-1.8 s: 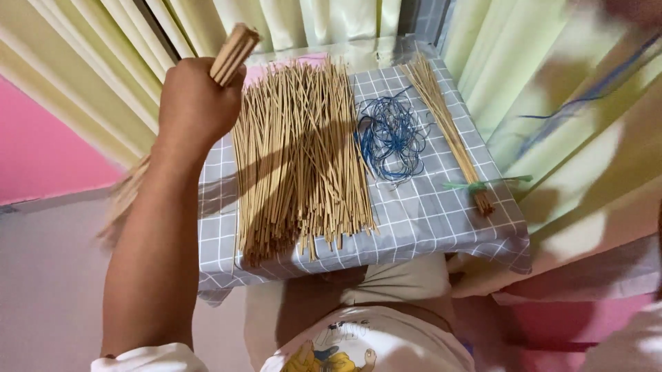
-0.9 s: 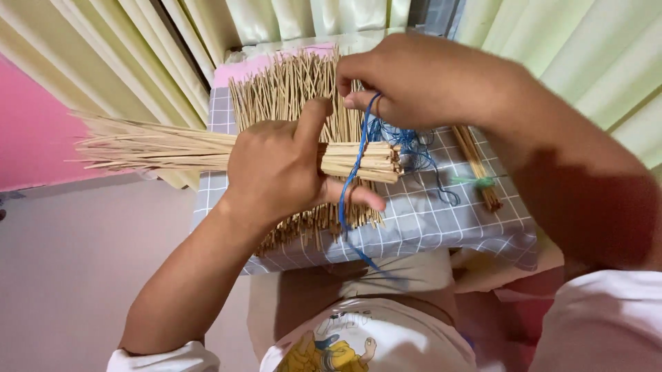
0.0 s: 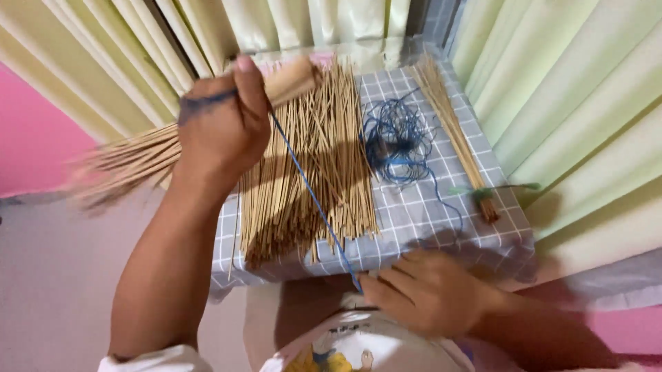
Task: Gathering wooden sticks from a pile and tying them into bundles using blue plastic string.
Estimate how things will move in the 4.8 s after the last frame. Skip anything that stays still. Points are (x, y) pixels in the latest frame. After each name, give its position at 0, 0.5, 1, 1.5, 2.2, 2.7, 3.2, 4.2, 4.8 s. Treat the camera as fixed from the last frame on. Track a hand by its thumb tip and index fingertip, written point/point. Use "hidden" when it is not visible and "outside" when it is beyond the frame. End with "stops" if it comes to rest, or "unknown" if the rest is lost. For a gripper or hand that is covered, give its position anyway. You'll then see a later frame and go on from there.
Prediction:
thick bundle of wooden sticks: (186, 134) (213, 174) (201, 164) (189, 171) (200, 189) (200, 192) (218, 193) (195, 196) (174, 192)
length of blue plastic string: (295, 160) (338, 155) (312, 180) (315, 181) (321, 192) (312, 193) (323, 192) (328, 203) (309, 195)
left hand: (247, 58)/(263, 99) (323, 153)/(311, 174) (316, 142)/(307, 165) (315, 147)/(305, 163) (318, 163)/(309, 184) (310, 156)/(300, 182) (318, 177)/(307, 193) (320, 182)/(312, 189) (303, 154)/(287, 171)

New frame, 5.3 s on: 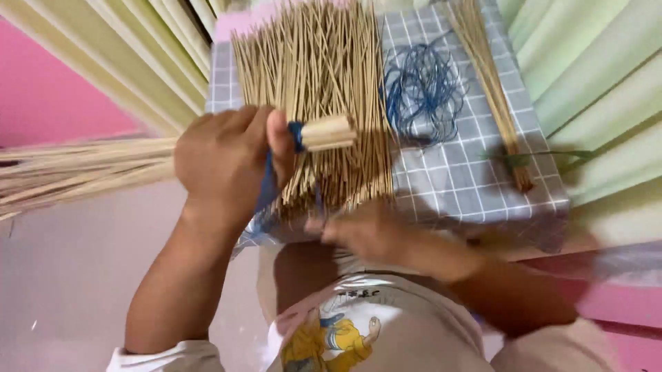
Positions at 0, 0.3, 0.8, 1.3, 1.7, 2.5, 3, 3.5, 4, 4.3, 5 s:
thick bundle of wooden sticks: (160, 160) (181, 168) (196, 184) (176, 213) (176, 201) (328, 98) (343, 108) (339, 119) (338, 128) (335, 130) (340, 136)
length of blue plastic string: (294, 139) (315, 173) (335, 181) (330, 192) (368, 237) (375, 209) (379, 193) (364, 202) (365, 203) (360, 206) (357, 215)
left hand: (274, 119)/(272, 150) (297, 145)/(290, 159) (327, 166)/(319, 175) (320, 189)/(308, 199) (347, 233)/(329, 244) (393, 192)/(395, 191) (372, 200)/(378, 189) (351, 197)/(357, 190) (355, 206)/(360, 198) (348, 201)/(351, 198) (349, 213)/(356, 205)
right hand: (339, 235)/(314, 225) (346, 226)/(332, 223) (336, 247)/(320, 244) (345, 215)/(342, 221) (351, 266)/(357, 268) (385, 210)/(379, 208) (391, 210)/(371, 195) (373, 194)/(380, 169) (360, 198)/(363, 189) (358, 209)/(353, 198) (364, 213)/(360, 210)

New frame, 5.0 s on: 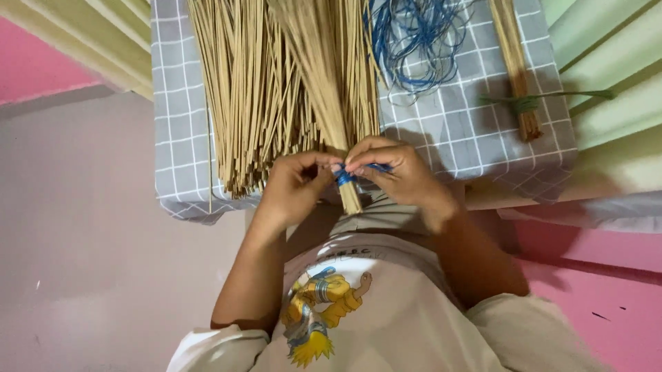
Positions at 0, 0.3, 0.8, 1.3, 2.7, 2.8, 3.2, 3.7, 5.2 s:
thick bundle of wooden sticks: (321, 77) (324, 72) (323, 80) (328, 66) outside outside outside (494, 1) outside
length of blue plastic string: (343, 176) (344, 166) (344, 170) (358, 158) (556, 75) (536, 88) (518, 97) (504, 108) (553, 108)
left hand: (335, 174)/(342, 164) (339, 177)/(345, 160) (340, 169)/(348, 159) (322, 158)/(330, 159) (318, 187)/(323, 179) (319, 187)/(324, 180) (321, 187)/(325, 182) (320, 185)/(325, 182) (245, 143)/(311, 76)
right hand: (352, 173)/(347, 170) (353, 162)/(349, 157) (358, 168)/(351, 167) (396, 150)/(407, 158) (556, 91)/(560, 76) (533, 108)/(539, 94) (500, 113)/(524, 84) (485, 119)/(514, 83) (366, 254)/(345, 205)

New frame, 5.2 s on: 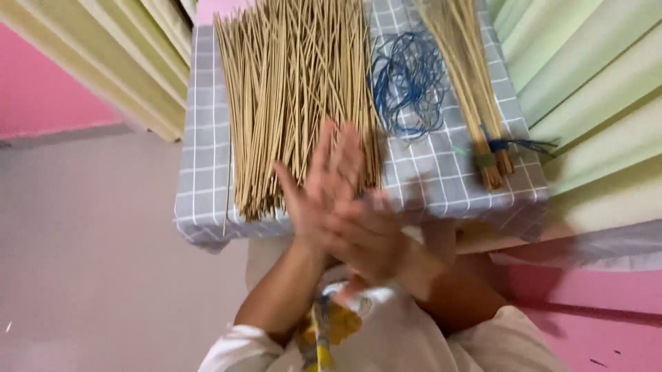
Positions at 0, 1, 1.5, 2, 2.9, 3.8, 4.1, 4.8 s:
handful of wooden sticks: hidden (242, 131) (242, 131) (237, 135) (235, 141) (230, 135) (226, 127) (97, 73)
left hand: (268, 173)/(325, 126) (240, 153)/(233, 154) (248, 156)/(240, 159) (250, 163)/(239, 164) (248, 158)/(236, 169) (245, 155)/(237, 164) (230, 148)/(228, 154) (129, 85)/(141, 94)
right hand: (362, 278)/(347, 229) (424, 179)/(426, 150) (422, 178)/(425, 152) (419, 178)/(423, 153) (419, 178)/(424, 153) (416, 180)/(423, 154) stops

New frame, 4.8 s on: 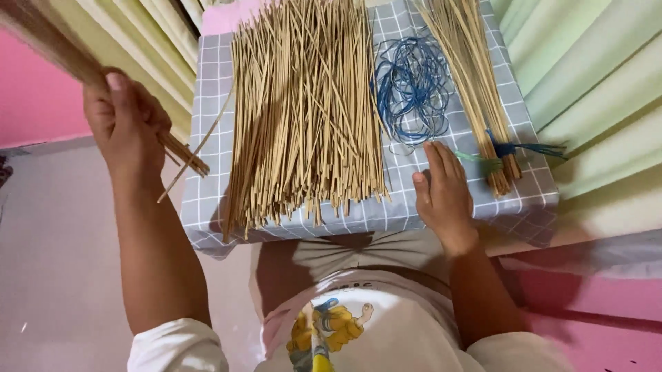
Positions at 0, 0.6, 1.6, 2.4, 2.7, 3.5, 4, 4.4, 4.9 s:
handful of wooden sticks: (83, 67) (104, 95) (191, 110) (270, 86) (218, 88) (159, 181) (202, 93) (379, 86) (442, 89)
single thin wooden stick: (204, 142) hidden (280, 150) hidden hidden hidden hidden hidden hidden
left hand: (117, 79)/(130, 89) (150, 105)/(159, 106) (198, 117)/(215, 130) (310, 139)/(325, 161) (291, 140)/(300, 162) (208, 163)/(229, 194) (304, 144)/(316, 166) (282, 158)/(278, 143) (230, 164)/(226, 162)
right hand: (416, 174)/(427, 146) (414, 172)/(425, 145) (284, 173)/(275, 171) (323, 187)/(334, 157) (335, 204)/(330, 209) (390, 163)/(360, 140) (321, 208)/(324, 199) (374, 177)/(369, 182) (422, 149)/(413, 154)

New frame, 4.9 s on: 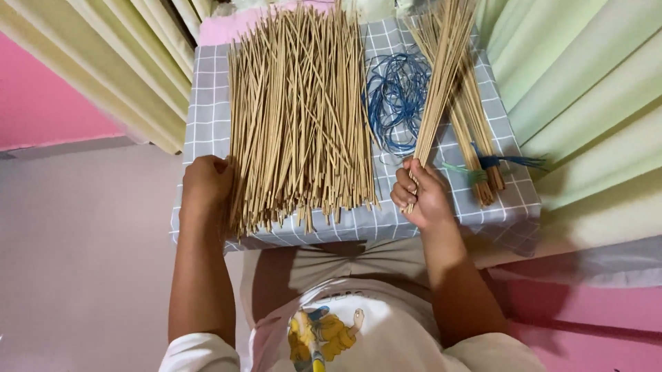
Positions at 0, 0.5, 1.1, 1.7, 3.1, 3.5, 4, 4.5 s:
small bunch of wooden sticks: (234, 143) (235, 144) (231, 142) (224, 142) (82, 80) (104, 88) (142, 94) (217, 121)
left hand: (230, 172)/(225, 170) (235, 169)/(229, 169) (234, 167)/(223, 168) (233, 160)/(230, 170) (147, 120)/(162, 121) (188, 146)/(203, 157) (209, 161)/(220, 159) (264, 183)/(276, 175)

